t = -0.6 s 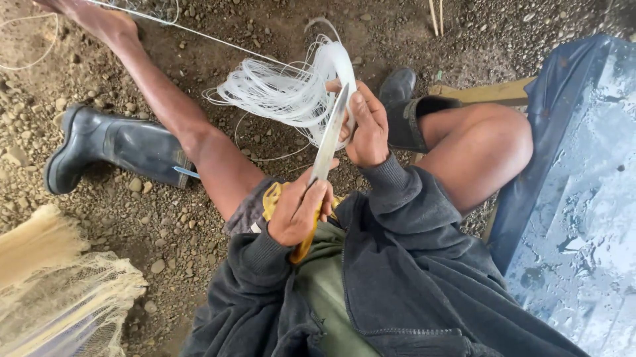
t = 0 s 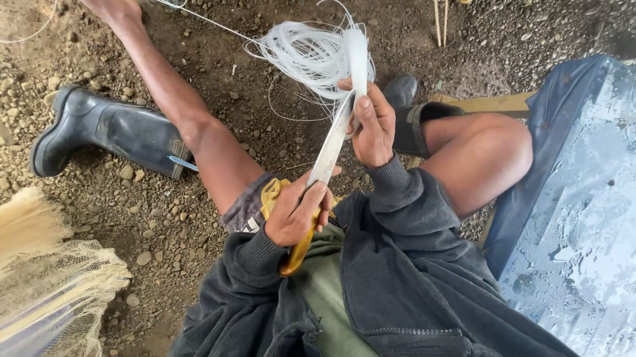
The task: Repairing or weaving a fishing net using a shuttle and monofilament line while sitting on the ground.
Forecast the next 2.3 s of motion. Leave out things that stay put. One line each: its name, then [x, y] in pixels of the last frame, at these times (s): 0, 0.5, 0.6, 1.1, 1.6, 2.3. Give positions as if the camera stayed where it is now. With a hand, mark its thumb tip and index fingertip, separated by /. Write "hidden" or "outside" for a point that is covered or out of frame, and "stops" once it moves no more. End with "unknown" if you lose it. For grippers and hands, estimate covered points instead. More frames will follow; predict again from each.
knife with yellow handle: [320, 178] [292, 150] [297, 145] [323, 123] [333, 118] [333, 123]
coil of white monofilament line: [320, 61] [301, 99] [300, 94] [303, 76] [314, 51] [316, 47]
left hand: [321, 176]/[336, 204] [281, 155]/[303, 138] [294, 153]/[306, 144] [321, 133]/[325, 114] [329, 129]/[334, 111] [330, 136]/[332, 112]
right hand: [366, 98]/[345, 80] [366, 81]/[344, 79] [364, 82]/[346, 80] [377, 93]/[361, 75] [374, 102]/[354, 92] [371, 110]/[351, 113]

